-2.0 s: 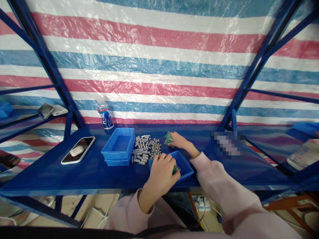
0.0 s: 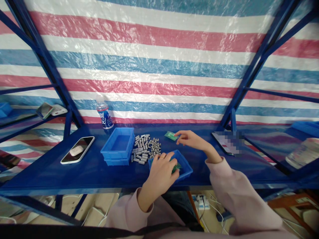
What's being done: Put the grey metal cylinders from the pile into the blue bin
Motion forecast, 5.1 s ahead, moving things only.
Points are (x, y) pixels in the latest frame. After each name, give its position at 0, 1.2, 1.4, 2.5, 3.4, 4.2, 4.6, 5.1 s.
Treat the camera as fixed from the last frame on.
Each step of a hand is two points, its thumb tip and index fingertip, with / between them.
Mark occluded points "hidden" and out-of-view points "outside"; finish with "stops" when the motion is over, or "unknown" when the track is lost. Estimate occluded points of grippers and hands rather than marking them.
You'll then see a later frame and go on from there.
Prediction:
small green packet: (171, 136) (175, 142) (176, 144) hidden hidden hidden hidden hidden
small green packet: hidden hidden hidden (175, 143) (182, 147) (180, 164) hidden hidden
left hand: (177, 169)/(177, 168) (179, 169)/(177, 168) (179, 169)/(177, 168) (179, 170)/(179, 166) (179, 169)/(179, 167) (179, 169)/(179, 166) (179, 165)/(178, 155) (167, 183)/(166, 164)
right hand: (178, 141)/(173, 137) (179, 143)/(179, 143) (181, 146)/(183, 147) (180, 146)/(178, 147) (184, 149)/(182, 151) (183, 161)/(185, 162) (185, 162)/(186, 165) (184, 158)/(189, 161)

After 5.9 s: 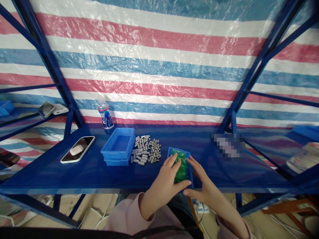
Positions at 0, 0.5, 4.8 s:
blue bin with green packets: (179, 168) (181, 153) (199, 147)
left hand: (190, 184)/(184, 161) (181, 168)/(173, 151) unknown
right hand: (184, 189)/(186, 161) (192, 167)/(192, 156) (194, 157)/(216, 151)

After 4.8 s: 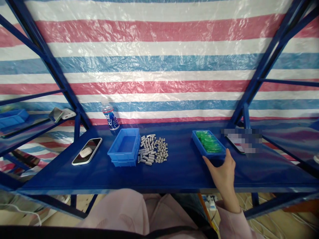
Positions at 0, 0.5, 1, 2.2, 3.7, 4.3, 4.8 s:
empty blue plastic bin: (125, 144) (125, 144) (125, 144) (185, 151) (187, 155) stops
right hand: (204, 156)/(228, 148) (203, 156)/(228, 149) (203, 156)/(228, 148) (203, 155)/(226, 148) (201, 162)/(199, 154) stops

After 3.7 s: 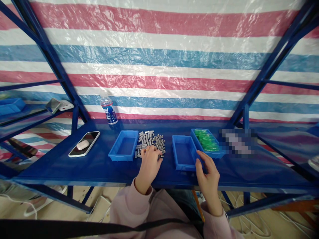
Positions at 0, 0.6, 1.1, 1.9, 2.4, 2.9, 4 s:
left hand: (161, 159)/(162, 157) (169, 162)/(170, 160) (169, 159)/(173, 156) (172, 154)/(172, 154) (187, 155)/(187, 154) (186, 156)/(185, 156) (185, 146)/(185, 147)

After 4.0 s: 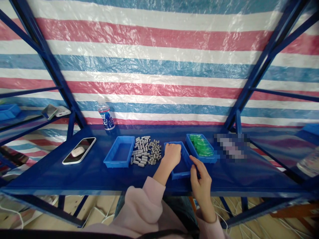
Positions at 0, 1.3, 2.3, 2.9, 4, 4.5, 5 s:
left hand: (180, 151)/(180, 153) (187, 182)/(184, 182) (188, 183)/(185, 183) (188, 185)/(185, 184) stops
right hand: (193, 166)/(190, 157) (180, 153)/(175, 145) (176, 154)/(171, 158) (179, 154)/(176, 156) (179, 150)/(176, 142) (180, 153)/(179, 144) (180, 154)/(178, 147)

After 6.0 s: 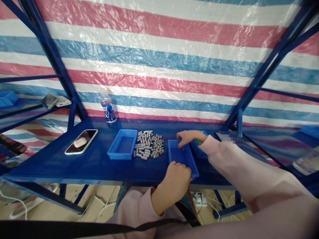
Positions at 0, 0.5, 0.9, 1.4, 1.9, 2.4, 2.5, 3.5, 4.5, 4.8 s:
small grey metal cylinder: hidden hidden hidden hidden hidden hidden hidden (162, 140) (177, 149) (177, 151)
right hand: (180, 148)/(178, 141) (184, 150)/(182, 143) (184, 152)/(184, 144) (182, 151)/(183, 144) (170, 142)/(167, 137) (163, 147)/(162, 149) (163, 147)/(163, 149) (165, 142)/(164, 145) (176, 154)/(174, 153) (177, 154)/(175, 154)

